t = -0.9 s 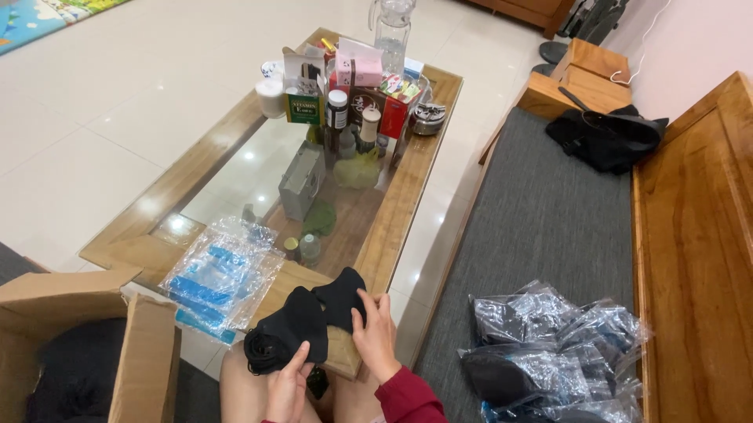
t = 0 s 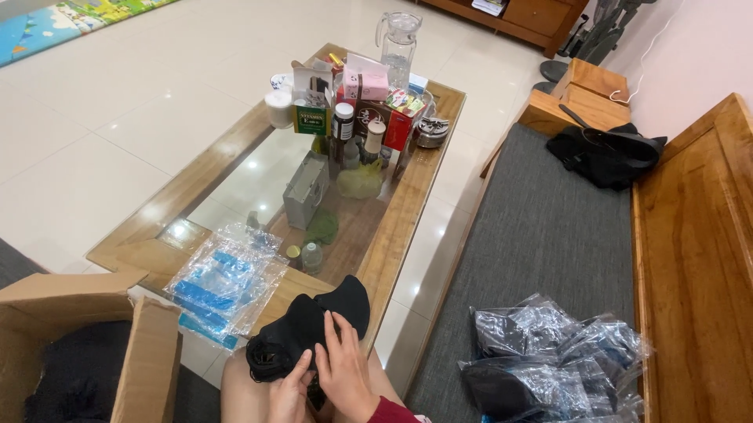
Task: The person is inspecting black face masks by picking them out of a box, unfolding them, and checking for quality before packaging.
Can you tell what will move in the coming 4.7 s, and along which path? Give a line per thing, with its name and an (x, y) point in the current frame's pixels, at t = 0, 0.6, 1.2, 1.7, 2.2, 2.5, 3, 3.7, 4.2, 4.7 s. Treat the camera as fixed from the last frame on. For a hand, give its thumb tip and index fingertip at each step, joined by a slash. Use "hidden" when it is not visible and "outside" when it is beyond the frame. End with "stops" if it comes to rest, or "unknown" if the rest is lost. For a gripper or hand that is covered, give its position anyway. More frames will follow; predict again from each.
stack of black face masks: (286, 340) (283, 343) (256, 351) (286, 341) (288, 340) (289, 339) (289, 338) (286, 341) (285, 342) (267, 344)
black face mask: hidden (304, 322) (339, 305) (344, 304) (346, 301) (346, 301) (346, 301) (346, 301) (346, 301) hidden
black face mask: hidden hidden hidden hidden hidden hidden hidden (307, 321) (307, 322) (334, 303)
left hand: (307, 357)/(302, 343) (308, 356)/(306, 349) (275, 364)/(270, 353) (305, 359)/(297, 342) (306, 360)/(301, 344) (306, 359)/(298, 340) (308, 357)/(302, 343) (308, 357)/(307, 346) (311, 358)/(308, 349) (286, 361)/(282, 346)
right hand: (318, 349)/(327, 315) (322, 346)/(320, 335) (358, 315)/(359, 310) (354, 323)/(367, 295) (349, 328)/(354, 310) (350, 328)/(354, 311) (332, 339)/(334, 319) (321, 353)/(320, 333) (327, 345)/(326, 338) (355, 317)/(355, 311)

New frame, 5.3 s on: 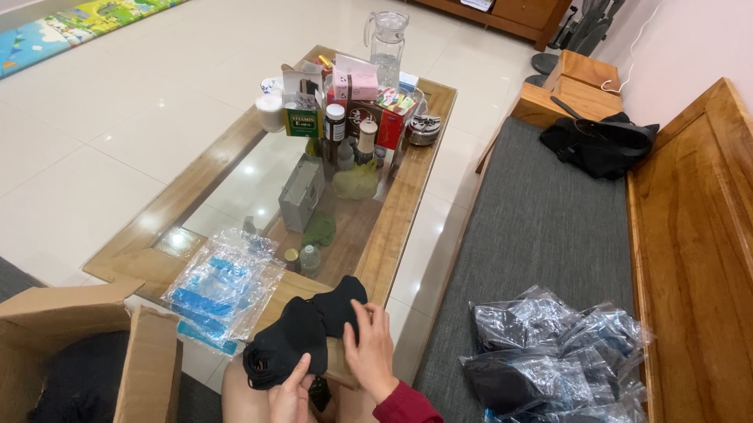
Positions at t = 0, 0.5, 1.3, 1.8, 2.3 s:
right hand: (350, 327)/(355, 303) (345, 335)/(346, 315) (329, 344)/(331, 319) (314, 358)/(322, 323) (320, 351)/(319, 340)

